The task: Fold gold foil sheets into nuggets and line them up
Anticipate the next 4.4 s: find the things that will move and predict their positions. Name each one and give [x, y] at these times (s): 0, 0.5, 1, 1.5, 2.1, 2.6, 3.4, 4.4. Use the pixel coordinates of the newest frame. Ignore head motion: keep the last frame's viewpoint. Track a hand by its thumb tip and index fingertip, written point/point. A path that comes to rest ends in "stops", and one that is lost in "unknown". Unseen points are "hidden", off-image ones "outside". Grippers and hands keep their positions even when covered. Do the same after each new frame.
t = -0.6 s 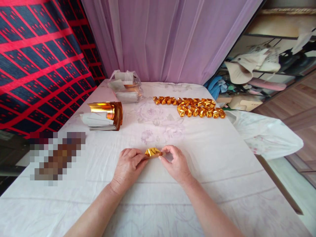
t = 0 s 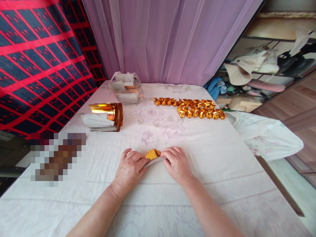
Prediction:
left hand: [146, 164]/[150, 161] [149, 168]/[155, 162] [150, 169]/[156, 162] [151, 168]/[155, 166] [152, 166]/[155, 167] stops
right hand: [167, 157]/[160, 158] [166, 159]/[156, 155] [162, 164]/[155, 159] [162, 169]/[156, 168] [161, 165]/[161, 168] [161, 164]/[162, 167] [160, 163]/[162, 167] [160, 165]/[161, 164]

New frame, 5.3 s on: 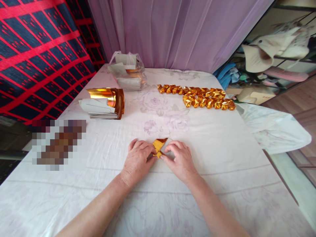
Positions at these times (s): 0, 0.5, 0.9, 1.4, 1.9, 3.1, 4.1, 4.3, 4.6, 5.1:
left hand: [154, 155]/[156, 155] [152, 155]/[156, 155] [147, 151]/[153, 151] [155, 159]/[153, 151] [150, 156]/[155, 153] [154, 156]/[154, 159] [154, 155]/[154, 157] [153, 155]/[157, 153] [155, 155]/[158, 155] [153, 155]/[157, 155]
right hand: [163, 154]/[165, 153] [177, 147]/[170, 136] [180, 150]/[168, 140] [170, 153]/[162, 152] [163, 160]/[159, 160] [163, 154]/[160, 155] [163, 155]/[160, 156] [163, 156]/[159, 156] [163, 155]/[160, 156] [164, 155]/[162, 155]

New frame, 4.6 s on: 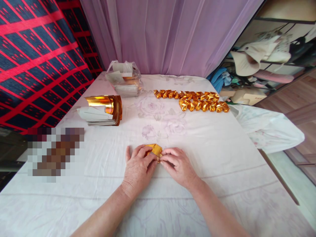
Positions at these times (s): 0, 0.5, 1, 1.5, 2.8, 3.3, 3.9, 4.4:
left hand: [154, 160]/[157, 160] [152, 161]/[156, 160] [149, 160]/[156, 161] [148, 165]/[156, 161] [153, 161]/[156, 159] [149, 157]/[154, 153] [151, 158]/[153, 157] [151, 154]/[152, 153]
right hand: [162, 160]/[159, 161] [163, 159]/[161, 160] [162, 161]/[159, 158] [165, 162]/[161, 157] [161, 161]/[158, 159] [165, 160]/[160, 160] [168, 159]/[165, 160] [168, 155]/[168, 158]

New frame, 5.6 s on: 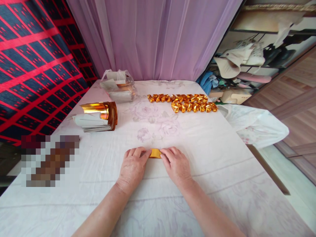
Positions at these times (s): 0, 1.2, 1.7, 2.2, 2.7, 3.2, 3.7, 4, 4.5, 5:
gold foil sheet: [155, 153] [154, 153] [154, 153] [153, 153] [148, 151] stops
left hand: [143, 159]/[151, 151] [148, 160]/[150, 152] [150, 164]/[154, 152] [144, 164]/[151, 154] [139, 165]/[143, 154] [139, 166]/[142, 154] [134, 166]/[139, 155] [134, 165]/[138, 155] [133, 165]/[137, 156] [134, 162]/[137, 156]
right hand: [163, 154]/[160, 152] [158, 163]/[158, 150] [161, 164]/[161, 150] [159, 164]/[160, 150] [158, 165]/[159, 149] [145, 164]/[143, 150] [146, 164]/[146, 149] [143, 163]/[140, 150] [142, 161]/[143, 147] [154, 158]/[152, 148]

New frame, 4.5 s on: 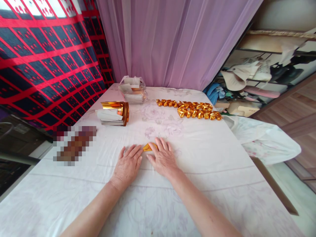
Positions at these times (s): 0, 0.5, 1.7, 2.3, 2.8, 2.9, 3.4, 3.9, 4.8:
gold foil sheet: [149, 147] [151, 148] [156, 130] [155, 130] [155, 131] stops
left hand: [140, 157]/[143, 150] [141, 154]/[143, 150] [149, 131]/[149, 131] [147, 133]/[147, 132] stops
right hand: [147, 155]/[149, 144] [158, 154]/[157, 146] [165, 131]/[161, 133] [163, 132]/[161, 128] [164, 132]/[160, 132] stops

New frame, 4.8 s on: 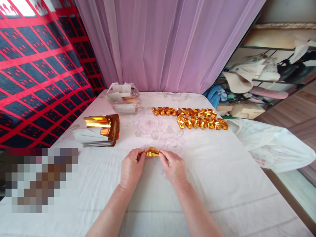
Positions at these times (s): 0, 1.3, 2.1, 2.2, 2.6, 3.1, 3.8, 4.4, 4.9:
left hand: [143, 153]/[144, 153] [144, 153]/[145, 157] [145, 156]/[146, 159] [145, 155]/[146, 159] [145, 156]/[146, 160] [146, 156]/[147, 160] [146, 155]/[147, 159] [146, 154]/[148, 158] [143, 153]/[145, 157]
right hand: [162, 153]/[158, 152] [163, 154]/[161, 160] [164, 155]/[163, 163] stops

